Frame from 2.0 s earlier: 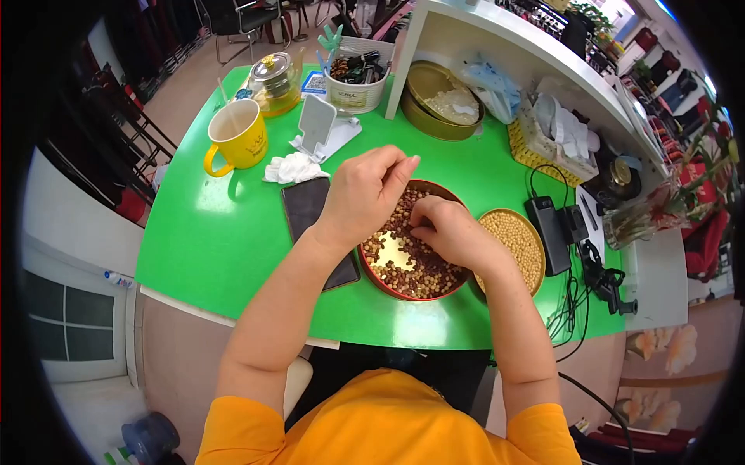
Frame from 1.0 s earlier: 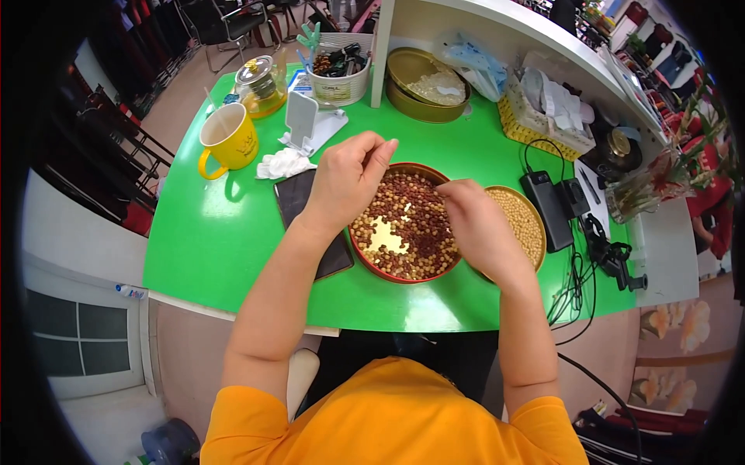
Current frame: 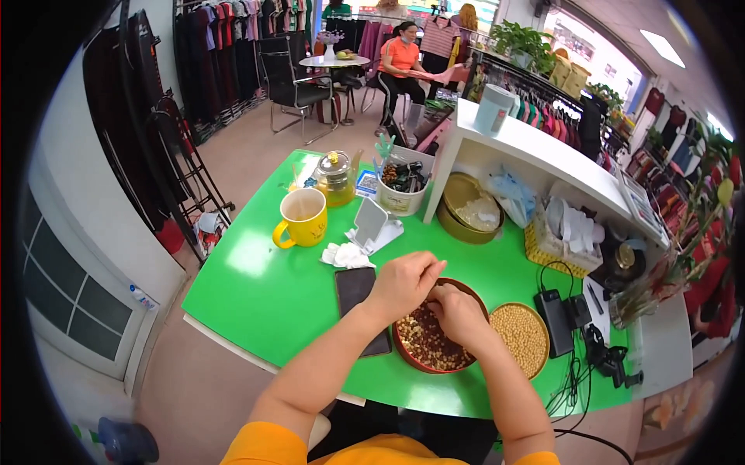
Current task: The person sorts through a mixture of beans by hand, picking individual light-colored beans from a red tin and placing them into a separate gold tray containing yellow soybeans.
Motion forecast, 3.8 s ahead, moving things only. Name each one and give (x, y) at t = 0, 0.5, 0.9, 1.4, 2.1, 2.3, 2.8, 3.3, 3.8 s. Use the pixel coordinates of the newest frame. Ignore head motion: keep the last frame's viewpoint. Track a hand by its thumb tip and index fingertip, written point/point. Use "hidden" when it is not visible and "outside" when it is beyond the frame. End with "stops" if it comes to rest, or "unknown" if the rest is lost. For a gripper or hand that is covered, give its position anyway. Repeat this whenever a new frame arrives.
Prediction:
left hand: (441, 265)/(429, 270) (443, 277)/(431, 283) (438, 258)/(427, 263) (443, 260)/(433, 264) (444, 262)/(432, 266) (445, 260)/(433, 265) (443, 268)/(431, 271) (513, 300)/(515, 295) (518, 313)/(523, 309)
right hand: (435, 305)/(433, 299) (513, 332)/(512, 324) (445, 325)/(436, 309) (457, 296)/(454, 291) (456, 299)/(457, 296) (444, 305)/(443, 300) (478, 317)/(478, 310) (540, 351)/(550, 340) (551, 362)/(560, 353)

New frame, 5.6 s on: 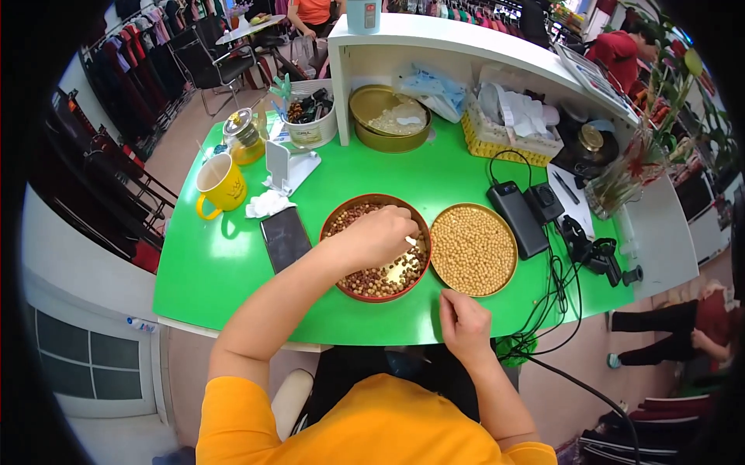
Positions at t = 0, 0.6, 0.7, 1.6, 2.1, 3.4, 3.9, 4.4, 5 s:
left hand: (401, 247)/(402, 239) (412, 249)/(412, 244) (413, 250)/(414, 243) (446, 235)/(453, 229) (467, 207)/(461, 202) (374, 246)/(374, 237) (387, 245)/(388, 237) (442, 214)/(441, 207) (434, 206)/(426, 202)
right hand: (442, 302)/(444, 296) (443, 298)/(444, 292) (442, 298)/(444, 292) (477, 277)/(483, 281) (483, 276)/(490, 281) (440, 298)/(442, 294) (438, 301)/(439, 296) (470, 280)/(476, 277) (475, 276)/(480, 271)

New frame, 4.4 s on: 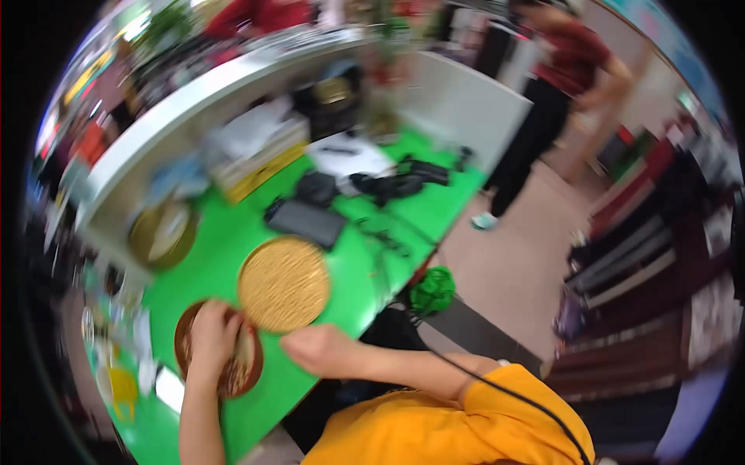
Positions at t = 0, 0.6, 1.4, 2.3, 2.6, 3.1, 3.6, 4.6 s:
crumpled white tissue: (148, 374) (148, 374) (148, 374) (148, 374) (148, 374) (148, 374) (148, 374) (142, 396)
left hand: (232, 317)/(227, 313) (220, 320)/(213, 322) (241, 332)/(232, 323) (248, 366)/(197, 329) (263, 362)/(155, 322) (314, 382)/(309, 387) (318, 405)/(311, 408) (128, 417)/(110, 400)
right hand: (288, 353)/(290, 348) (282, 355)/(282, 347) (281, 381)/(280, 375) (279, 372)/(276, 365) (281, 371)/(279, 364) (285, 384)/(280, 373) (284, 395)/(284, 390) (284, 384)/(281, 380)

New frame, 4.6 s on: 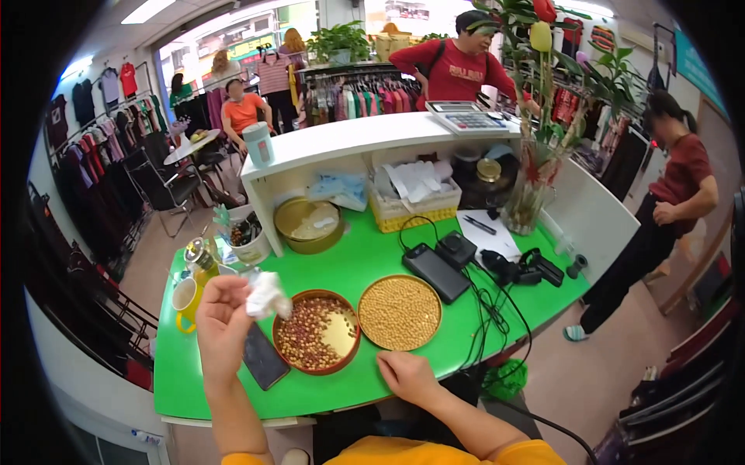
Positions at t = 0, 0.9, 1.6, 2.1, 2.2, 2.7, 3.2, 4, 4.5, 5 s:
crumpled white tissue: (267, 296) hidden hidden (222, 320) (233, 305) stops
left hand: (253, 299)/(247, 277) outside outside (228, 330)/(225, 319) (267, 328)/(266, 318) (323, 336)/(322, 330) (337, 336)/(335, 334) (367, 303)/(365, 298) (371, 286)/(368, 284) (352, 305)/(349, 299)
right hand: (386, 358)/(386, 354) (406, 338)/(411, 339) (374, 356)/(374, 351) (388, 368)/(388, 364) (387, 366)/(387, 361) (386, 360)/(385, 356) (387, 360)/(386, 356) (397, 349)/(398, 344) (414, 332)/(419, 330) (392, 342)/(399, 342)

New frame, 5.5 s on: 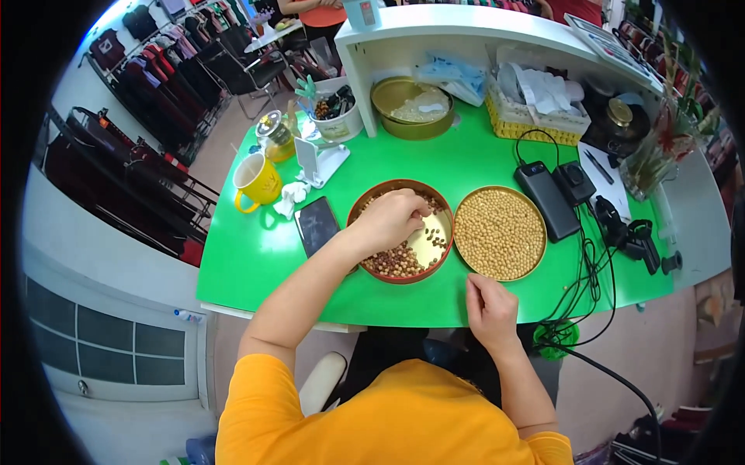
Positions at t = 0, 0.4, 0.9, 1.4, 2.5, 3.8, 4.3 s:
left hand: (422, 224)/(424, 216) (439, 221)/(439, 214) (431, 250)/(430, 243) (424, 250)/(423, 246) (512, 217)/(512, 214) (370, 192)/(370, 188) (393, 167)/(391, 165)
right hand: (470, 283)/(472, 279) (474, 273)/(475, 268) (470, 280)/(472, 275) (467, 278)/(469, 273) (486, 259)/(489, 254) (410, 213)/(410, 209) (441, 194)/(441, 184)

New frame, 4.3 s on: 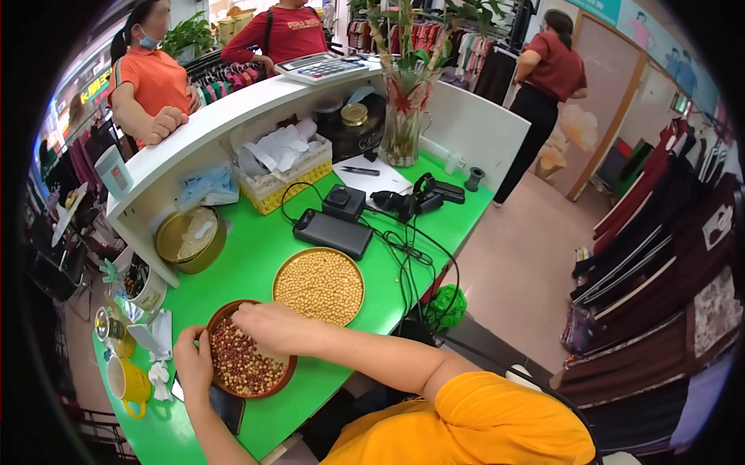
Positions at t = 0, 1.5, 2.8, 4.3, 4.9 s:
left hand: (203, 333)/(202, 332) (205, 323)/(204, 321) (200, 357)/(197, 356) (200, 367)/(198, 365) (204, 333)/(201, 331)
right hand: (251, 331)/(245, 323) (331, 247)/(334, 219) (282, 322)/(281, 311) (274, 386)/(276, 384) (277, 367)/(278, 365)

